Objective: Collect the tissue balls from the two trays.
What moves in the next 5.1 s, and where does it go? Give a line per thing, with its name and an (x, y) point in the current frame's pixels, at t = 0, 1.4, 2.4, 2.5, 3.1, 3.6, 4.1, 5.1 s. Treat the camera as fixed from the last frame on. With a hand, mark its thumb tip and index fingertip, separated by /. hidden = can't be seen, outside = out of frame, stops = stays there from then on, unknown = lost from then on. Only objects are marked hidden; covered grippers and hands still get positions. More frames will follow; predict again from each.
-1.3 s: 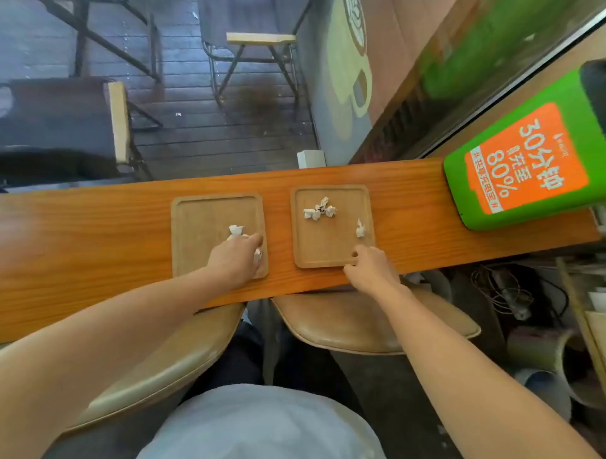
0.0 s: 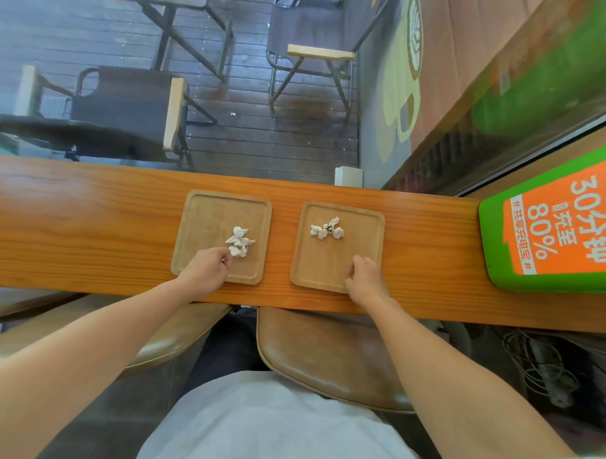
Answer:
white crumpled tissue balls: (240, 242) (249, 241) (249, 249) (249, 248) (252, 251) (244, 256) (243, 249) (247, 248)
left hand: (214, 268)/(224, 272) (251, 225)/(246, 223) (238, 247)/(244, 245) (237, 248)/(241, 243) (257, 244)/(251, 242) (242, 238)/(238, 246) (231, 238)/(234, 254) (253, 245)/(239, 239)
right hand: (352, 276)/(350, 274) (321, 242)/(325, 244) (345, 247)/(349, 241) (342, 245)/(348, 236) (331, 236)/(339, 238) (331, 238)/(335, 244) (333, 245)/(324, 251) (327, 220)/(332, 209)

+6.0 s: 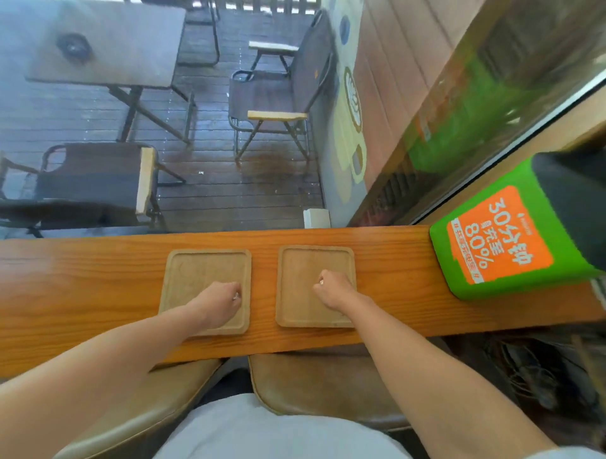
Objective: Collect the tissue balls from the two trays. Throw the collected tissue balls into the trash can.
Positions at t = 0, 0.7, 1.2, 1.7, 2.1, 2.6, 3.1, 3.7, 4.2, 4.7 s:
white crumpled tissue balls: (236, 297) (372, 370) outside outside (499, 431) (472, 412) (442, 384) (431, 370) (431, 370) hidden
white crumpled tissue balls: (321, 281) (420, 405) outside outside outside (519, 456) (465, 404) (437, 377) (437, 377) hidden
left hand: (241, 294)/(240, 299) (382, 375)/(365, 366) outside outside (502, 434)/(496, 426) (475, 412)/(468, 406) (442, 389)/(440, 385) (426, 379)/(418, 361) (437, 373)/(436, 366) (513, 397)/(507, 398)
right hand: (318, 283)/(320, 283) (414, 392)/(414, 407) outside outside outside (518, 456)/(514, 454) (462, 403)/(462, 404) (439, 373)/(436, 373) (470, 383)/(467, 385) (539, 398)/(537, 405)

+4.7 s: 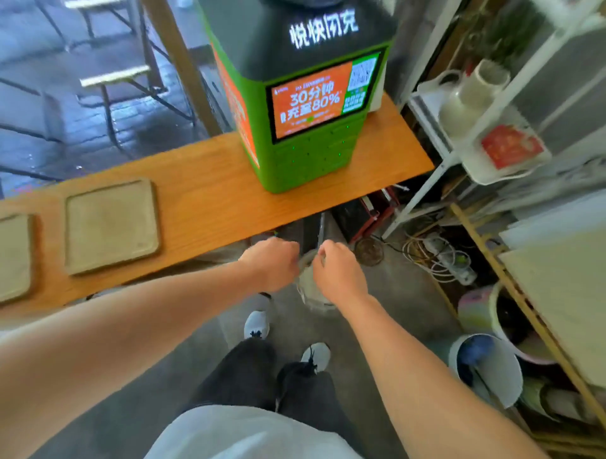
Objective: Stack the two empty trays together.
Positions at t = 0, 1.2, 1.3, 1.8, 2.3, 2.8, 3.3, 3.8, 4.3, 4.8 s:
square wooden tray: (111, 225) (111, 225) (111, 225) (117, 228) (33, 233) outside outside outside outside outside
left hand: (291, 259)/(287, 263) (28, 239)/(20, 236) (28, 238)/(21, 236) (64, 230)/(54, 242) outside outside outside outside outside outside
right hand: (320, 253)/(321, 261) (114, 219)/(126, 215) (122, 215)/(139, 203) (123, 222)/(161, 222) (58, 212)/(83, 230) (11, 236)/(39, 251) (14, 238)/(37, 250) (8, 247)/(17, 254) (8, 258)/(22, 249) (7, 256)/(43, 253)

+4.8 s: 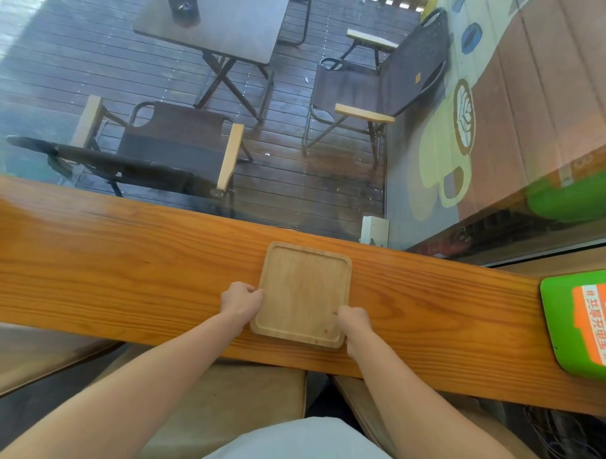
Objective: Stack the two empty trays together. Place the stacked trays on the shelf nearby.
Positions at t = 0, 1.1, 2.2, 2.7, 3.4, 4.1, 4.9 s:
square wooden tray: (303, 293) (360, 284) outside outside outside outside outside
square wooden tray: hidden (334, 326) outside outside outside outside outside
left hand: (258, 289)/(261, 296) (322, 257)/(318, 270) outside outside outside outside outside
right hand: (339, 311)/(347, 311) (399, 311)/(412, 307) outside outside outside outside outside

